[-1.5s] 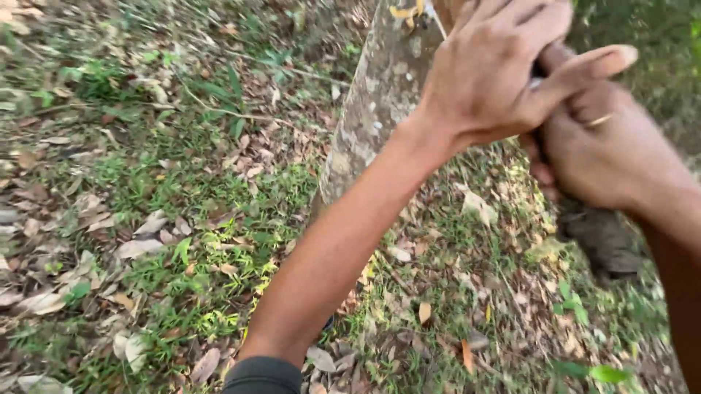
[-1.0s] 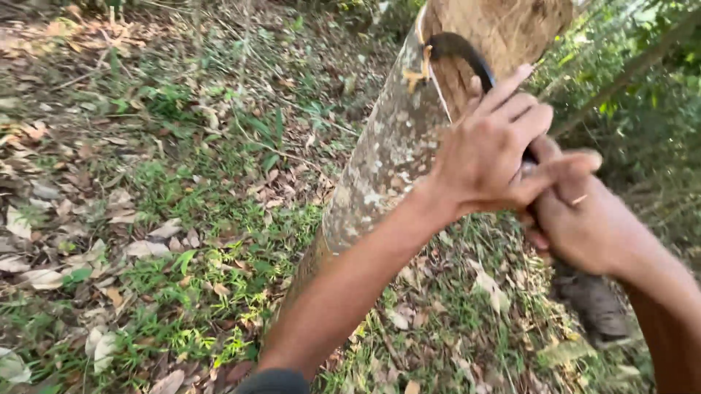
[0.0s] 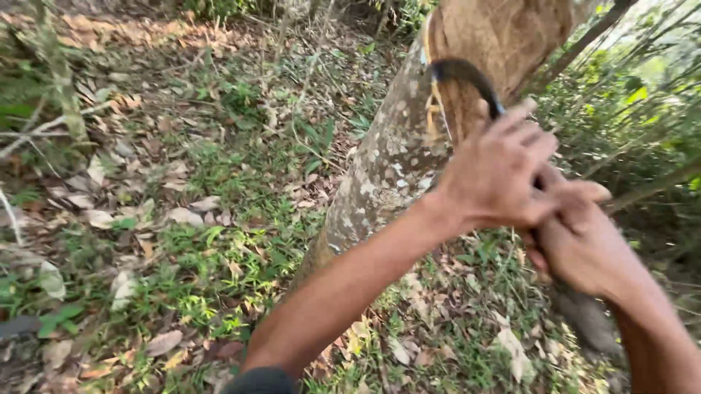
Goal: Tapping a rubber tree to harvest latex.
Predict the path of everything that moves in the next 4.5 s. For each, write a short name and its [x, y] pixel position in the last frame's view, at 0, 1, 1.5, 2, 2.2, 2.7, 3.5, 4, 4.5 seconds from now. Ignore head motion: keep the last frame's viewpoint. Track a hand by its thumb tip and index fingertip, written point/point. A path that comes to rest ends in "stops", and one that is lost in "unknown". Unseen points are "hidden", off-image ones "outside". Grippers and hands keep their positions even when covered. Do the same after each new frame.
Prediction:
curved tapping knife with dark handle: [528, 170] [528, 178] [520, 182] [508, 176] [507, 176] [504, 180] [484, 163] [483, 168] [475, 167]
left hand: [585, 199]/[538, 165] [578, 194]/[525, 171] [577, 201]/[518, 169] [564, 195]/[506, 168] [568, 200]/[511, 171] [555, 194]/[503, 165] [527, 166]/[481, 151] [525, 163]/[485, 149] [509, 159]/[477, 160]
right hand: [545, 217]/[519, 178] [533, 198]/[508, 191] [524, 214]/[503, 180] [515, 202]/[495, 183] [502, 197]/[497, 206] [510, 201]/[499, 182] [481, 185]/[469, 188] [481, 180]/[465, 172] [472, 182]/[466, 180]

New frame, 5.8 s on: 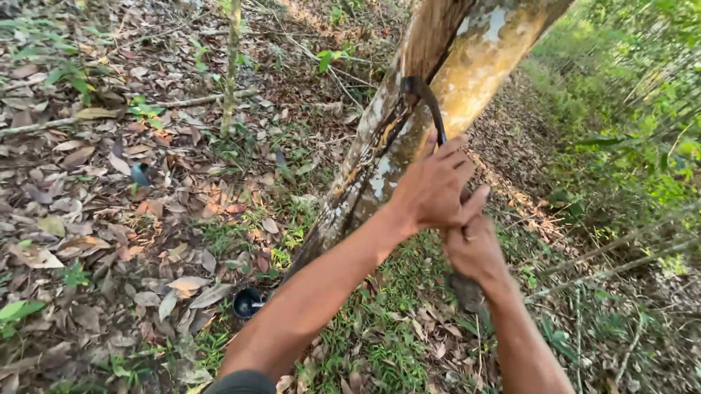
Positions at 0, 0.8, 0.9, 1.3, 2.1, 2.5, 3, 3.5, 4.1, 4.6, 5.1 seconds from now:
curved tapping knife with dark handle: [451, 175] [453, 189] [445, 189] [452, 193] [462, 167] [424, 139] [408, 97] [417, 141] [407, 197] [414, 201] [419, 189]
long thin bark shaving: [370, 151] [370, 151] [370, 151] [370, 151] [381, 130] [380, 128] [379, 125] [378, 122] hidden hidden hidden
left hand: [487, 188]/[464, 175] [486, 205]/[460, 201] [475, 204]/[457, 198] [481, 206]/[459, 200] [406, 118]/[391, 95] [392, 124]/[392, 126] [382, 132]/[384, 129] [382, 118]/[384, 117] [383, 132]/[376, 134] [343, 100]/[344, 106] [279, 94]/[264, 59]
right hand: [451, 221]/[447, 241] [454, 233]/[446, 246] [448, 232]/[449, 245] [449, 231]/[455, 248] [445, 212]/[471, 171] [398, 175]/[432, 154] [393, 135]/[417, 111] [386, 167]/[408, 158] [396, 218]/[405, 225] [405, 224]/[421, 222] [395, 203]/[405, 211]

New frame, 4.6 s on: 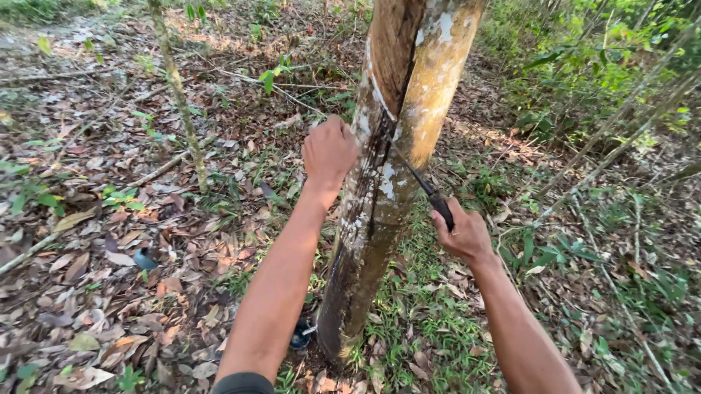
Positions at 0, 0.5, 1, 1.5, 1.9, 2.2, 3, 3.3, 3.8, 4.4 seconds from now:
curved tapping knife with dark handle: [430, 192] [435, 183] [431, 198] [359, 246] [318, 205] [318, 172] [323, 230] [301, 273] [316, 299] [326, 311]
left hand: [339, 132]/[341, 136] [282, 148]/[257, 123] [340, 186]/[325, 156] [257, 267]/[235, 245] [223, 240]/[205, 223] [236, 177]/[228, 161] [312, 197]/[324, 192] [308, 241]/[318, 239] [323, 286]/[325, 293] [334, 300]/[331, 309]
right hand: [431, 214]/[443, 207] [423, 203]/[429, 204] [418, 216]/[419, 201] [349, 262]/[351, 251] [306, 216]/[310, 212] [308, 179]/[308, 186] [317, 225]/[315, 230] [297, 269]/[292, 268] [305, 308]/[306, 303] [319, 318]/[316, 312]

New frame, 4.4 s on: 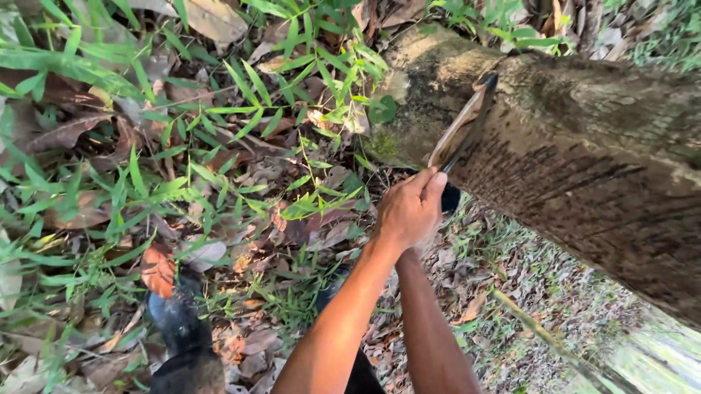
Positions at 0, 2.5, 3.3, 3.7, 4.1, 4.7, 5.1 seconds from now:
curved tapping knife with dark handle: [436, 181] [418, 215] [425, 190] [438, 190] [450, 174] [444, 156] [454, 142]
left hand: [438, 176]/[434, 169] [423, 215]/[417, 201] [429, 209]/[421, 195] [440, 200]/[432, 186] [456, 199]/[446, 180] [451, 187]/[447, 173] [459, 177]/[451, 161]
right hand: [432, 191]/[407, 195] [409, 219]/[395, 228] [421, 208]/[411, 205] [425, 195]/[424, 202] [439, 195]/[438, 195] [433, 171]/[427, 160] [448, 160]/[450, 132]

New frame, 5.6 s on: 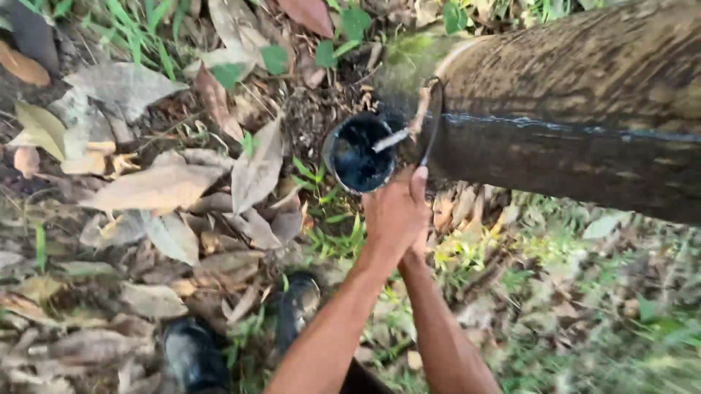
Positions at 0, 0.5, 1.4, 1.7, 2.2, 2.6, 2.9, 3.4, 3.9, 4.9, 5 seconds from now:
curved tapping knife with dark handle: [421, 173] [430, 212] [427, 179] [429, 190] [423, 185] [425, 187] [416, 183] [430, 193] [459, 166] [432, 151] [422, 155]
left hand: [423, 171]/[423, 168] [435, 205]/[434, 205] [425, 186]/[427, 188] [427, 202]/[427, 200] [422, 196]/[424, 185] [421, 200]/[424, 194] [418, 193]/[420, 194] [419, 201]/[420, 208] [427, 144]/[420, 130] [301, 108]/[280, 64] [327, 122]/[313, 93]
right hand: [420, 186]/[399, 200] [409, 219]/[421, 206] [405, 196]/[410, 189] [414, 209]/[409, 204] [405, 202]/[407, 200] [405, 203]/[406, 198] [403, 202]/[403, 196] [410, 219]/[411, 210] [442, 174]/[438, 185] [411, 151]/[422, 153] [404, 157]/[414, 156]

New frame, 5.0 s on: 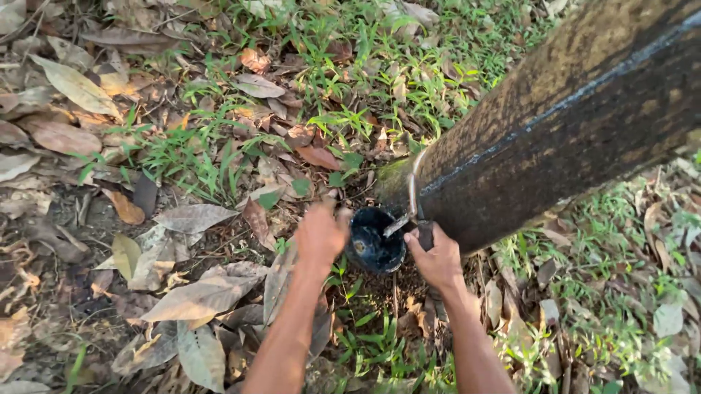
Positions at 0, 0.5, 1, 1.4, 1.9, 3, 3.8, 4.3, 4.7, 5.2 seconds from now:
curved tapping knife with dark handle: [424, 230] [411, 246] [422, 246] [424, 240] [372, 185] [393, 243] [417, 353] [426, 359] [445, 366] outside
clump of green weeds: hidden [376, 337] [376, 337] [376, 337] [376, 337] [391, 344] [406, 352] outside hidden hidden
left hand: [342, 213]/[329, 197] [356, 235]/[352, 214] [362, 230]/[339, 216] [343, 225]/[329, 218] [361, 248]/[335, 212] [390, 314]/[368, 296] outside/[362, 392] outside/[376, 393] outside outside
right hand: [409, 235]/[418, 235] [401, 259]/[401, 254] [407, 254]/[409, 253] [406, 251]/[418, 256] [376, 199]/[358, 193] [363, 364]/[375, 335] [378, 374]/[379, 364] outside [440, 378]/[444, 370] outside

